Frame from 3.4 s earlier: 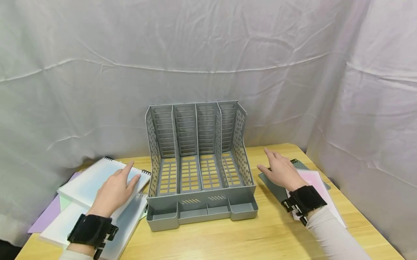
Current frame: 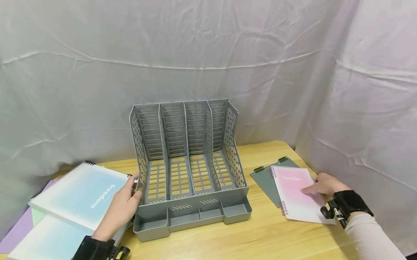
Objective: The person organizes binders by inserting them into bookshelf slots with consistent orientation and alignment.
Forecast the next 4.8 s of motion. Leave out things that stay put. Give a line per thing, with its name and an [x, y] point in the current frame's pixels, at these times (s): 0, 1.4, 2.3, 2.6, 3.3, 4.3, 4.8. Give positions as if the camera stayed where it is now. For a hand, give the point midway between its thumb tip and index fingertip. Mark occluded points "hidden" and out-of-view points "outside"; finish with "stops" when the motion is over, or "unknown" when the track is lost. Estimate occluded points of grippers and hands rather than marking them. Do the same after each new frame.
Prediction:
pink spiral notebook: [300, 193] [293, 191] [284, 182] [284, 180] [286, 174] [286, 163] [286, 158]
right hand: [310, 187] [312, 184] [304, 174] [300, 169] [301, 164] [305, 159] [306, 156]

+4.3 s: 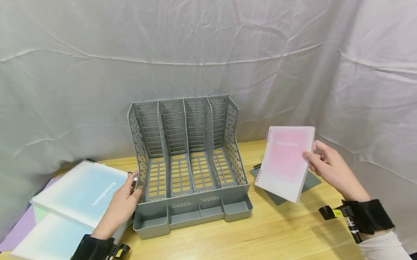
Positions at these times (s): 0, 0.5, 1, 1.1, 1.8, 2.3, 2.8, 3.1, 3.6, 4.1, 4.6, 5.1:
pink spiral notebook: [285, 162] [286, 158] [287, 153] [287, 152] [280, 145] [266, 142] [254, 140] [248, 140] [239, 142] [235, 143] [231, 143] [230, 142]
right hand: [307, 156] [309, 153] [310, 151] [309, 149] [302, 143] [288, 141] [271, 139] [264, 141] [254, 142] [249, 144] [245, 144] [243, 145]

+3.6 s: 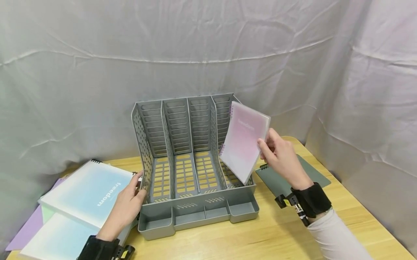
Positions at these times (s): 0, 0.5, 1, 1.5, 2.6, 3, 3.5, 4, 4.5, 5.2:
pink spiral notebook: [244, 142] [240, 143] [236, 142] stops
right hand: [260, 142] [255, 144] [250, 144] [248, 145] [246, 147] [246, 148] [245, 149] [246, 150] [245, 152] [257, 152]

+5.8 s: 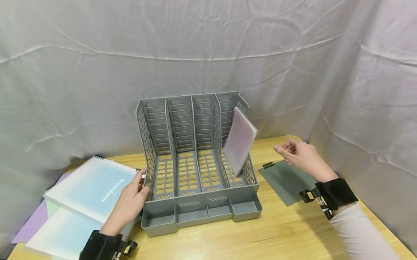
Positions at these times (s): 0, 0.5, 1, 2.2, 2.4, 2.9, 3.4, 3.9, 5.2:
right hand: [279, 151] [299, 158] [316, 165] unknown

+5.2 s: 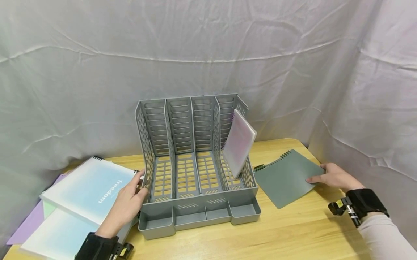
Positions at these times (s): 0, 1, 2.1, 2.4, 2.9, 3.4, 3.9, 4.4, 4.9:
dark green spiral notebook: [289, 178] [289, 166] [293, 155] [295, 150] [302, 143] [314, 140] [323, 137] [317, 136] [311, 135]
right hand: [315, 173] [311, 162] [316, 153] [316, 150] [324, 145] [337, 147] [360, 146] unknown

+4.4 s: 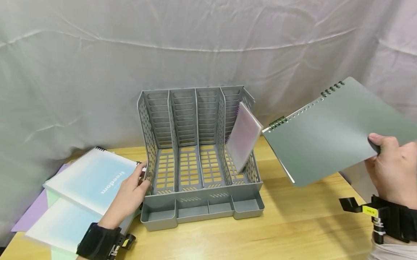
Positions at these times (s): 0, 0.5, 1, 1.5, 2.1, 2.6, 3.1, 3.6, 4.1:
dark green spiral notebook: [328, 133] [323, 131] [308, 130] [294, 128] [274, 126] [259, 128] [247, 130] [244, 132] [240, 133]

